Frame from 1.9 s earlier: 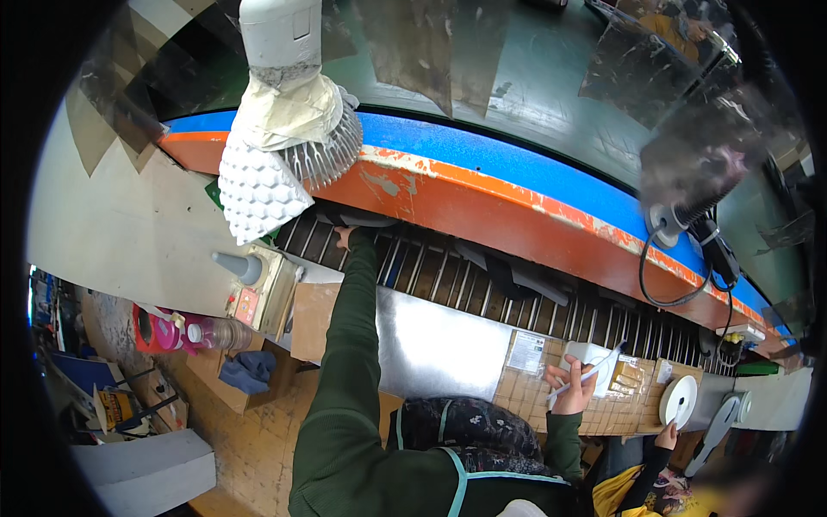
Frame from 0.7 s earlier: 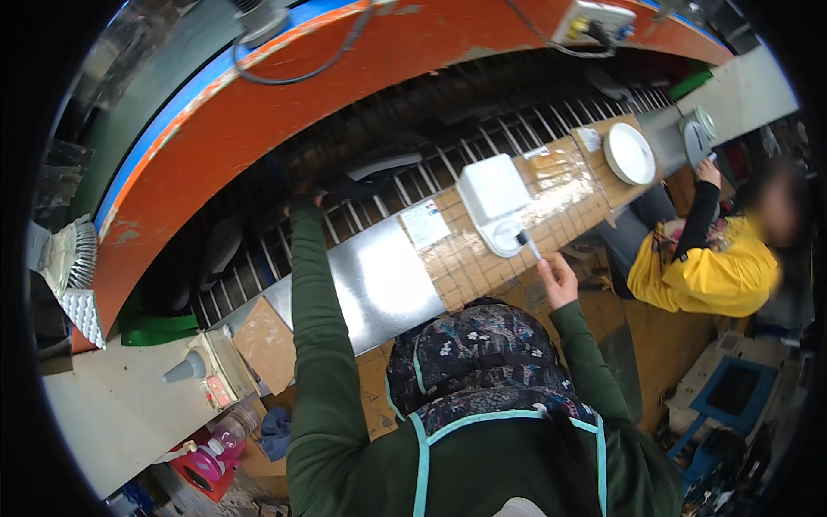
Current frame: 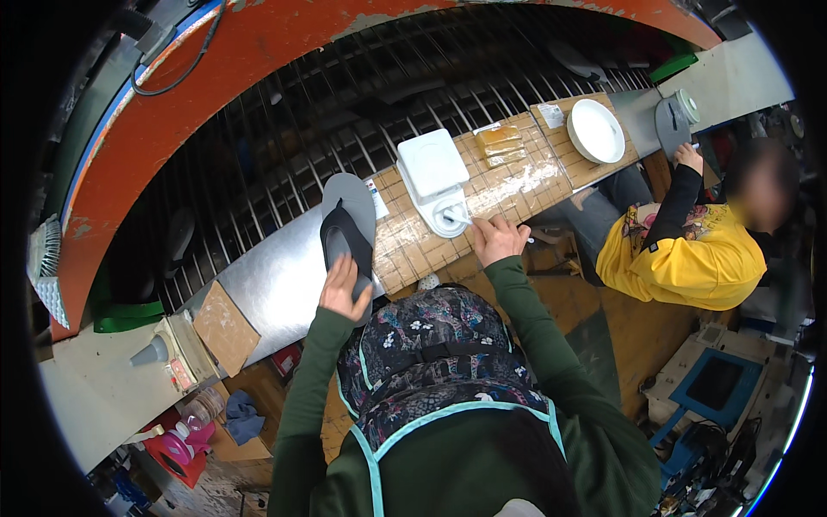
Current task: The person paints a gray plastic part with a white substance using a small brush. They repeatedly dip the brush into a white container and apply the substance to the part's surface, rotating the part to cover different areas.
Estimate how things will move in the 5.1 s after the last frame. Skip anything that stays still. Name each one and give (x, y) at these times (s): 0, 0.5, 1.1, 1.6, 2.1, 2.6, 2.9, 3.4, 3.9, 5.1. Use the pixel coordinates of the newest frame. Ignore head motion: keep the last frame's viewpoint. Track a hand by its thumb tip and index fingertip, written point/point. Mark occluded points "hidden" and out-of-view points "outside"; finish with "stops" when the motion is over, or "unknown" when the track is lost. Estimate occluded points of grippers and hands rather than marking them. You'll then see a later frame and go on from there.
gray flip-flop with black strap: (348, 243) (327, 244) (335, 250) (409, 211) (396, 201) (387, 207) (394, 201) (399, 197) (403, 200) (384, 221)
small white toothbrush: (483, 227) (479, 222) (480, 234) (462, 201) (447, 138) (483, 98) (492, 113) (499, 120) (506, 106) (491, 126)
left hand: (370, 293)/(353, 259) (306, 260)/(294, 229) (281, 280)/(315, 234) (346, 266)/(413, 199) (370, 299)/(398, 205) (367, 303)/(400, 239) (373, 292)/(407, 229) (369, 279)/(407, 214) (364, 277)/(406, 211) (345, 273)/(385, 211)
right hand: (476, 225)/(476, 221) (475, 224)/(472, 218) (479, 228)/(475, 233) (473, 219)/(478, 191) (452, 159)/(450, 127) (483, 109)/(480, 83) (493, 122)/(488, 98) (502, 124)/(497, 102) (506, 115)/(500, 92) (495, 135)/(487, 110)

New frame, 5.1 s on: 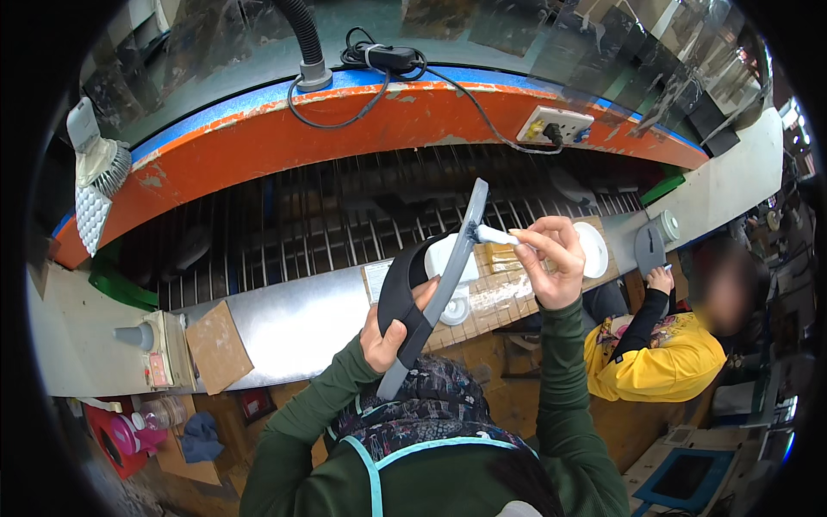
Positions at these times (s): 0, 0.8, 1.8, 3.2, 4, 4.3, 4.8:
gray flip-flop with black strap: (434, 291) (429, 292) (436, 290) (440, 278) stops
small white toothbrush: (516, 240) (497, 257) (509, 239) (492, 272) (502, 259) (499, 267) (488, 281)
left hand: (397, 321)/(427, 285) (394, 311)/(419, 274) (401, 301)/(430, 266) (405, 272)/(438, 250) (413, 273)/(440, 254) (413, 271)/(441, 251) (400, 268)/(442, 248)
right hand: (517, 247)/(516, 229) (500, 265)/(501, 248) (513, 248)/(515, 231) (498, 280)/(496, 263) (509, 267)/(509, 252) (506, 273)/(504, 258) (501, 275)/(499, 260)

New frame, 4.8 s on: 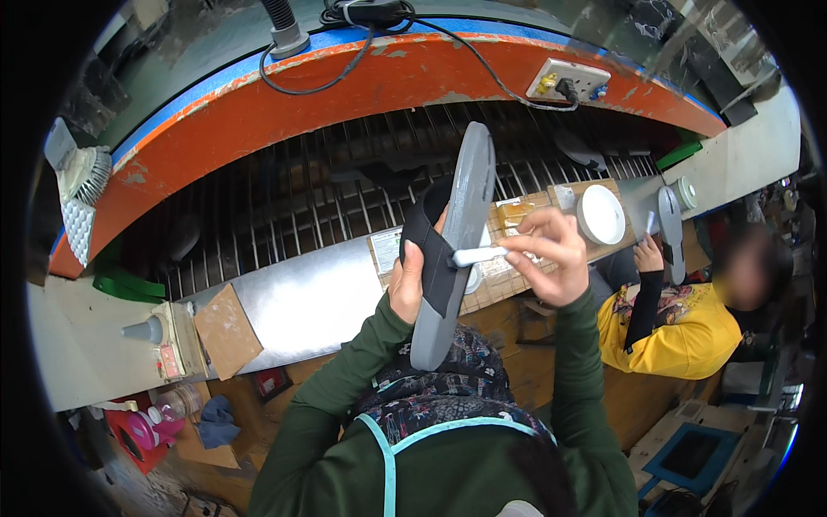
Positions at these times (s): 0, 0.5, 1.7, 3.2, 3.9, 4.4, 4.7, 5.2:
gray flip-flop with black strap: (452, 246) (439, 255) (434, 255) (439, 259) (448, 263) (450, 258) (450, 251) (448, 244)
small white toothbrush: (500, 251) (487, 266) (502, 273) (491, 270) (509, 264) (503, 275) (499, 278) (491, 292)
left hand: (403, 240)/(449, 215) (372, 237)/(443, 234) (373, 238)/(431, 229) (407, 260)/(433, 224) (418, 262)/(445, 231) (419, 252)/(445, 216) (422, 245)/(445, 215) (416, 231)/(444, 200)
right hand: (513, 244)/(511, 228) (502, 260)/(502, 244) (509, 283)/(511, 271) (496, 286)/(501, 269) (510, 275)/(516, 259) (505, 284)/(509, 268) (503, 289)/(506, 272) (497, 299)/(499, 284)

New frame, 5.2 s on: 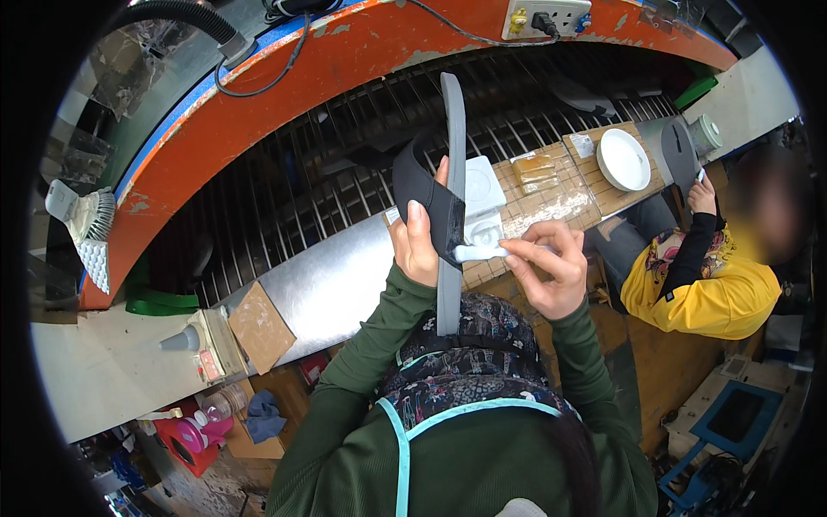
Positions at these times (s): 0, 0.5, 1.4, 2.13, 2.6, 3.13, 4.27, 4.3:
gray flip-flop with black strap: (447, 207) (455, 206) (375, 246) (383, 238) (411, 206) (418, 207) (432, 209) (432, 209)
small white toothbrush: (501, 252) (502, 242) (533, 259) (508, 253) (520, 282) (510, 264) (516, 255) (516, 256)
left hand: (408, 198)/(438, 163) (402, 192)/(443, 162) (315, 261)/(355, 229) (402, 254)/(337, 206) (448, 262)/(389, 174) (463, 292)/(409, 182) (466, 294)/(411, 166) (466, 295)/(411, 167)
right hand: (510, 260)/(508, 243) (507, 252)/(508, 232) (528, 256)/(530, 253) (504, 251)/(501, 256) (522, 289)/(520, 271) (517, 274)/(517, 258) (529, 259)/(523, 240) (529, 261)/(523, 243)

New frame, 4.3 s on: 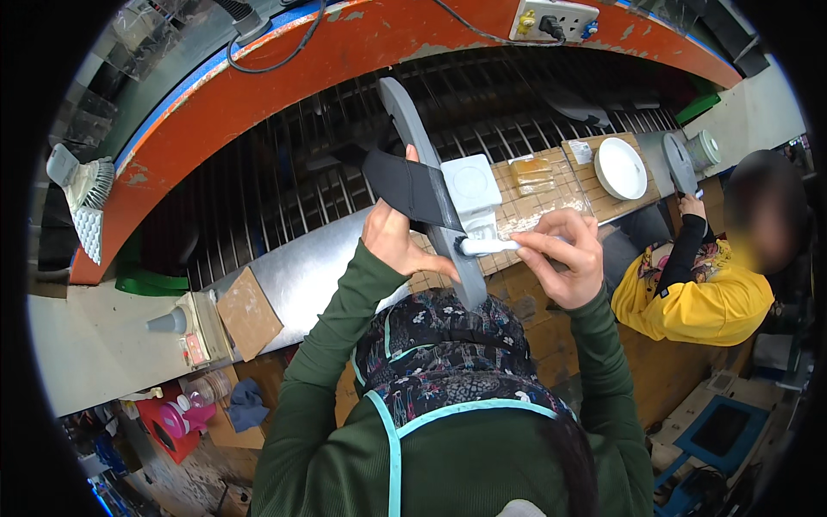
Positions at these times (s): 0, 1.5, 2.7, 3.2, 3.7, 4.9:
gray flip-flop with black strap: (428, 194) (427, 208) (455, 259) (455, 270) (459, 277) (467, 275)
small white toothbrush: (509, 244) (495, 233) (455, 200) (460, 212) (472, 226) (488, 228)
left hand: (456, 283)/(410, 150) (429, 211)/(410, 173) (397, 213)/(464, 233) (394, 216)/(466, 237) (397, 219)/(471, 242) (419, 215)/(483, 243)
right hand: (521, 251)/(516, 231) (504, 240)/(498, 221) (470, 206)/(457, 191) (472, 216)/(462, 203) (485, 226)/(475, 216) (502, 230)/(492, 219)

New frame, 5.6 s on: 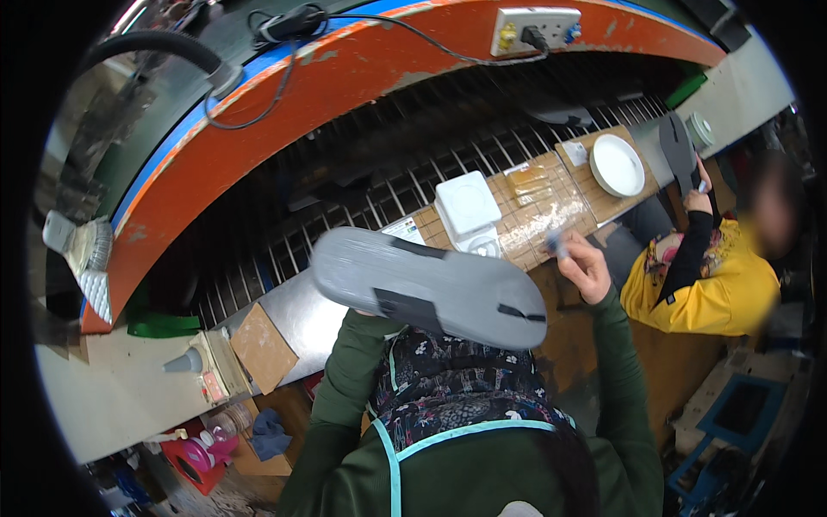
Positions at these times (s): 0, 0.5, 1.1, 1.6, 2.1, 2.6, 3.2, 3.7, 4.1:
gray flip-flop with black strap: (429, 288) (401, 234) (368, 304) (372, 308) (388, 277) (445, 237) (469, 238) stops
small white toothbrush: (566, 255) (525, 292) (514, 264) (512, 251) (513, 273) (518, 261) (519, 216) (544, 193) (538, 203)
left hand: (381, 272)/(395, 249) (372, 278)/(370, 241) (338, 313)/(340, 291) (340, 326)/(349, 306) (369, 288)/(361, 273) (440, 267)/(421, 246) (471, 276)/(449, 249) stops
right hand: (551, 267)/(539, 247) (497, 300)/(501, 255) (519, 265)/(519, 264) (512, 254)/(512, 252) (509, 264)/(505, 268) (523, 267)/(525, 251) (532, 231)/(533, 216) (552, 205)/(560, 189) (548, 214)/(555, 196)

